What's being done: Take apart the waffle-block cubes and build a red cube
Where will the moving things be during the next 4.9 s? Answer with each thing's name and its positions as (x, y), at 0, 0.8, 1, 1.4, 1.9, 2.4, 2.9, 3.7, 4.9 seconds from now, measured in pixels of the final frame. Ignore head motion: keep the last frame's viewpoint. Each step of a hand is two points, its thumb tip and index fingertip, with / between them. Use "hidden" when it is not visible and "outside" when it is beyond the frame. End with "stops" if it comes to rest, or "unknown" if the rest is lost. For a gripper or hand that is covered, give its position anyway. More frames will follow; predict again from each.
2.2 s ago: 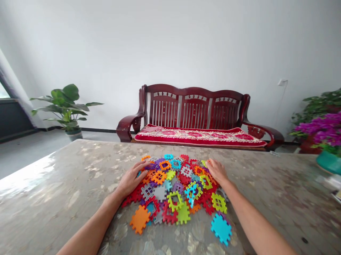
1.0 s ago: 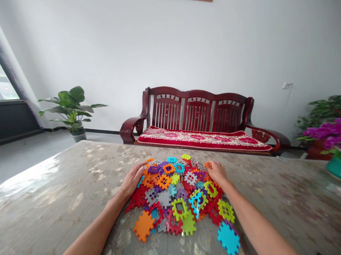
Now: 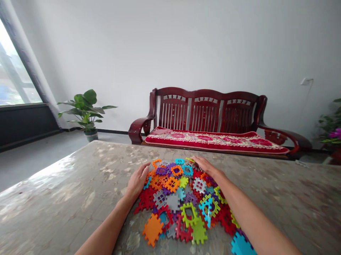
left hand: (147, 167)/(151, 164) (150, 168)/(153, 165) (152, 169)/(153, 166) (155, 169)/(157, 166) (156, 164)/(160, 156) (158, 166)/(160, 160) (160, 167)/(163, 163) (155, 173)/(159, 169) (159, 174)/(162, 172)
right hand: (192, 156)/(190, 159) (235, 184)/(228, 179) (239, 177)/(230, 173) (232, 178)/(223, 174) (224, 176)/(215, 169) (216, 201)/(214, 174) (222, 191)/(211, 178) (206, 173)/(207, 165) (223, 212)/(205, 192)

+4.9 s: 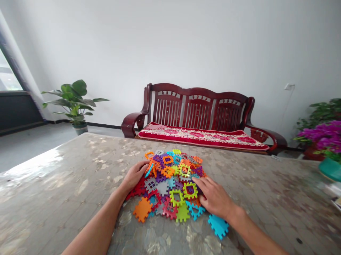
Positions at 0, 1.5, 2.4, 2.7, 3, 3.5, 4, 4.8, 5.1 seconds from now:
bright blue square waffle block: (218, 225) (218, 225) (218, 225) (218, 225) (218, 225) (218, 224) (210, 201) (207, 186) (209, 183)
left hand: (150, 164)/(153, 163) (150, 165)/(153, 163) (150, 165)/(153, 163) (149, 165)/(154, 164) (149, 164)/(153, 163) (149, 164)/(152, 162) (148, 164)/(151, 162) (142, 159)/(147, 162) (150, 169)/(152, 162)
right hand: (205, 196)/(191, 179) (197, 190)/(199, 167) (198, 173)/(198, 169) (190, 164)/(190, 160) (177, 158)/(175, 153) (216, 220)/(211, 182) (208, 182)/(205, 174) (204, 189)/(205, 182) (207, 185)/(208, 177)

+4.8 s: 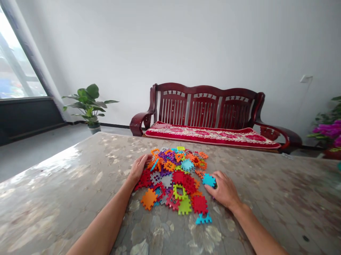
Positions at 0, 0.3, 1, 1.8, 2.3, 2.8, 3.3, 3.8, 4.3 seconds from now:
bright blue square waffle block: (209, 181) (212, 178) (214, 177) (191, 155) hidden hidden hidden hidden hidden
left hand: (149, 155)/(153, 157) (155, 164)/(157, 157) (153, 165)/(155, 160) (159, 155)/(157, 153) (163, 156)/(163, 147) (155, 163)/(154, 156) (151, 175)/(155, 162) (151, 173)/(154, 165) (154, 173)/(153, 166)
right hand: (207, 184)/(208, 178) (210, 180)/(212, 173) (215, 180)/(211, 171) (195, 154)/(194, 154) (193, 159)/(193, 154) (205, 167)/(203, 163) (222, 170)/(220, 164) stops

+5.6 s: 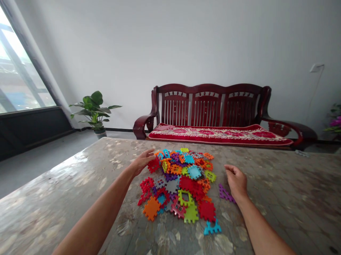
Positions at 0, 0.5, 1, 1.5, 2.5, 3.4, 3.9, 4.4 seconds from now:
pile of colorful waffle blocks: (180, 183) (181, 183) (180, 180) (180, 178) (183, 181) (182, 178) (182, 171) (182, 170)
lime green square waffle block: (191, 213) (191, 213) (188, 208) (190, 206) (193, 204) (192, 200) (198, 187) (214, 169)
left hand: (159, 155)/(156, 150) (159, 211)/(163, 172) (166, 210)/(174, 178) (165, 202)/(176, 181) (160, 170)/(160, 167) (175, 210)/(183, 185) (176, 197)/(187, 190) (176, 185)/(182, 185)
right hand: (227, 170)/(224, 166) (206, 171)/(208, 163) (183, 229)/(176, 181) (185, 207)/(177, 184) (214, 170)/(214, 156) (193, 218)/(187, 179) (202, 191)/(194, 185) (212, 174)/(212, 169)

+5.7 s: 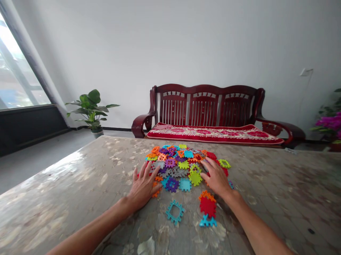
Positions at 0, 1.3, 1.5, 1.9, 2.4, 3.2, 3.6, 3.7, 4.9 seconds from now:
left hand: (159, 183)/(160, 168) (178, 189)/(177, 189) (178, 189)/(176, 188) (176, 191)/(176, 190) (169, 173)/(168, 175) (179, 174)/(178, 171) (187, 193)/(184, 186) (186, 190)/(184, 190) (163, 174)/(162, 174)
right hand: (203, 172)/(200, 161) (209, 196)/(205, 192) (210, 193)/(207, 190) (209, 167)/(208, 164) (205, 183)/(206, 162) (218, 162)/(216, 160) (228, 159)/(221, 159) (230, 160)/(222, 159) (233, 162)/(227, 160)

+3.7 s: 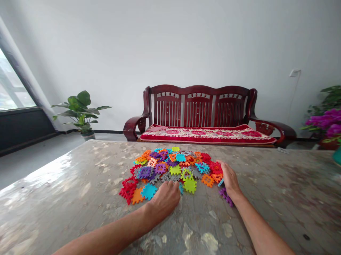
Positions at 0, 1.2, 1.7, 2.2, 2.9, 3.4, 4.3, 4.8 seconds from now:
pile of colorful waffle blocks: (173, 171) (176, 169) (175, 170) (176, 170) (179, 169) (177, 169) (176, 176) (177, 180)
left hand: (177, 197)/(175, 197) (151, 181)/(150, 181) (142, 198)/(150, 192) (146, 188)/(148, 188) (143, 161)/(147, 159) (147, 156)/(148, 155) (171, 146)/(173, 145) (175, 156)/(176, 153)
right hand: (222, 163)/(215, 162) (226, 165)/(220, 163) (225, 166)/(220, 164) (224, 166)/(220, 163) (223, 165)/(220, 162) (216, 168)/(215, 163) (206, 154)/(203, 153) (195, 160)/(192, 154)

